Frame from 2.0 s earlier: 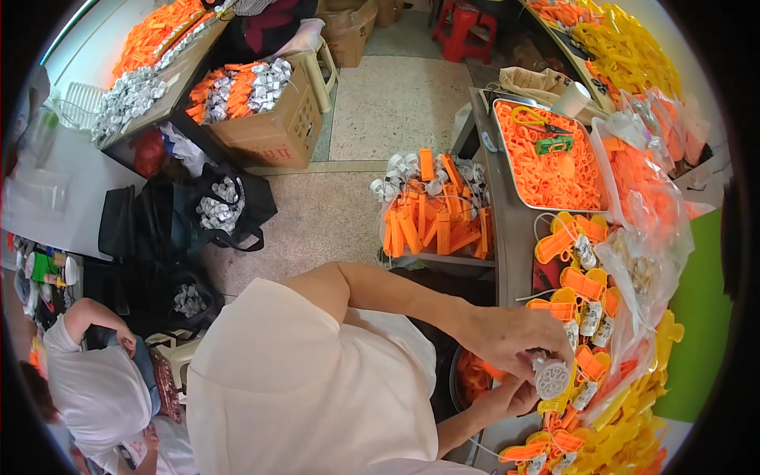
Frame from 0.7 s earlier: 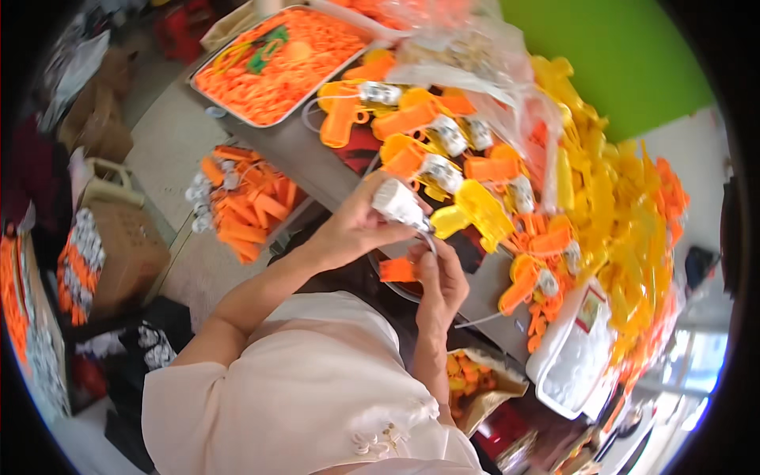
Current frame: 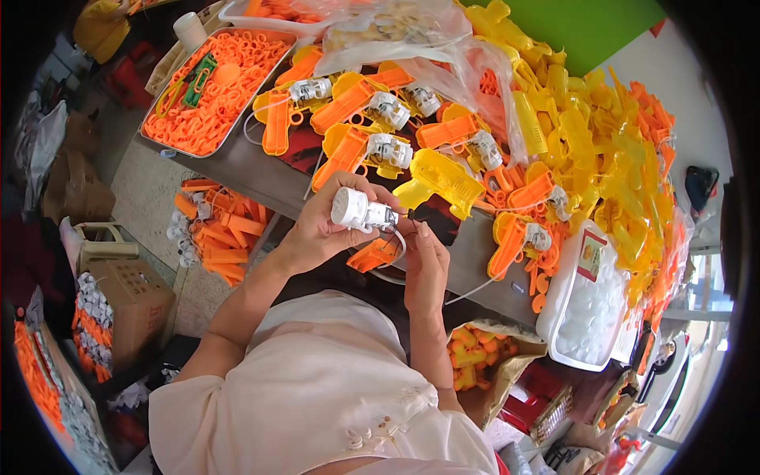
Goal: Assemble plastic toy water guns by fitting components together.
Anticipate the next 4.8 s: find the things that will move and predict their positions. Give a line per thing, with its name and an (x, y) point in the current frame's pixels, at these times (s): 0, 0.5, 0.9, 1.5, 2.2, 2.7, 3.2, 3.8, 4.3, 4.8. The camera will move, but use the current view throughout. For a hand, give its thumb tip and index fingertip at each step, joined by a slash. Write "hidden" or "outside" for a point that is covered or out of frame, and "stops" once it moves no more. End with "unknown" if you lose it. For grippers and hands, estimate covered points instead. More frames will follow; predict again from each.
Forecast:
white pump mechanism with tube: (362, 213) (381, 246) (370, 237) (349, 245) (389, 283) (414, 307) (453, 307) (544, 333) (463, 244) (462, 244)
orange battery holder piece: (373, 254) (378, 275) (387, 265) (368, 286) (373, 286) (376, 285) (417, 274) (507, 297) (528, 250) (529, 253)
left hand: (373, 236)/(370, 197) (391, 256)/(412, 230) (398, 242)/(405, 206) (383, 244)/(380, 231) (417, 264)/(414, 241) (452, 276)/(454, 265) (493, 268)/(494, 265) (396, 153)/(396, 142) (434, 170)/(447, 151) (431, 177)/(444, 158)
right hand: (423, 226)/(397, 222) (442, 223)/(426, 211) (468, 223)/(450, 213) (418, 219)/(417, 219) (389, 246)/(404, 252) (470, 261)/(460, 254) unknown

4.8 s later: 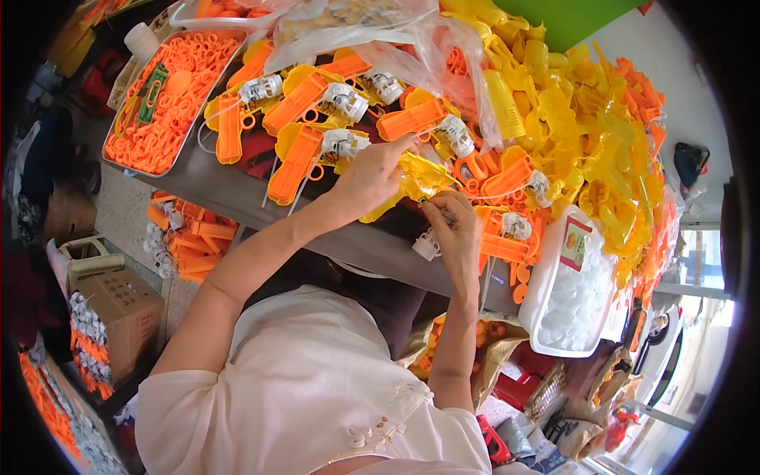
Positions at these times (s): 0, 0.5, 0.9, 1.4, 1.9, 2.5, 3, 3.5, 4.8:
white pump mechanism with tube: (430, 243) (427, 246) (428, 247) (429, 229) (429, 229) (429, 229) (429, 229) hidden (428, 210)
orange battery holder piece: (505, 248) (505, 248) (505, 248) (505, 248) (493, 241) (505, 216) (502, 228) (423, 209) (410, 173)
yellow toy gun shell half: (413, 180) (426, 183) (434, 188) (433, 183) (433, 182) (426, 182) (426, 182) (426, 182) (427, 157)
left hand: (397, 170)/(410, 148) (409, 174)/(423, 160) (413, 184)/(430, 167) (414, 185)/(429, 171) (424, 194)/(415, 188) (452, 190)/(453, 171) (444, 204)/(448, 196) (406, 198)/(409, 174) (409, 192)/(419, 165)
right hand: (426, 207)/(431, 205) (427, 207)/(433, 208) (426, 208)/(432, 208) (431, 199)/(442, 200) (496, 259)/(514, 234) (507, 230)/(523, 221) (510, 241)/(515, 229) (423, 243)/(413, 225) (444, 186)/(448, 180)

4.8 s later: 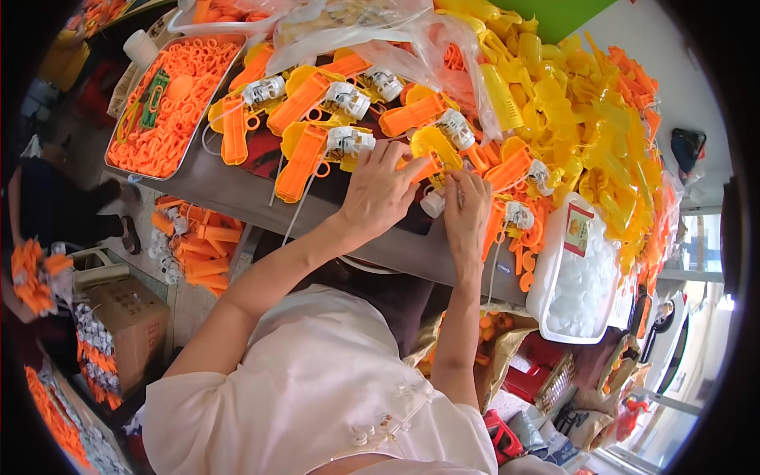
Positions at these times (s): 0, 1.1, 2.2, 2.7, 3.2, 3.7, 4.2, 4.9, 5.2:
white pump mechanism with tube: (435, 203) (437, 223) (437, 223) (437, 223) (442, 217) (449, 215) (452, 223) (442, 225) (464, 205)
yellow toy gun shell half: (432, 152) (429, 171) (431, 170) (429, 171) (434, 175) (437, 183) (441, 188) stops
left hand: (415, 187)/(424, 160) (409, 201)/(416, 187) (412, 198)/(415, 186) (413, 193)/(416, 183) (412, 194)/(415, 182) (425, 200)/(425, 188) (427, 199)/(443, 177) (430, 200)/(433, 188) (431, 201)/(437, 188)
right hand: (449, 181)/(453, 174) (447, 186)/(447, 173) (446, 193)/(446, 176) (444, 190)/(448, 174) (436, 214)/(462, 195) (438, 222)/(461, 202) (454, 219)/(465, 205) (435, 231)/(452, 203) (471, 192)/(479, 180)

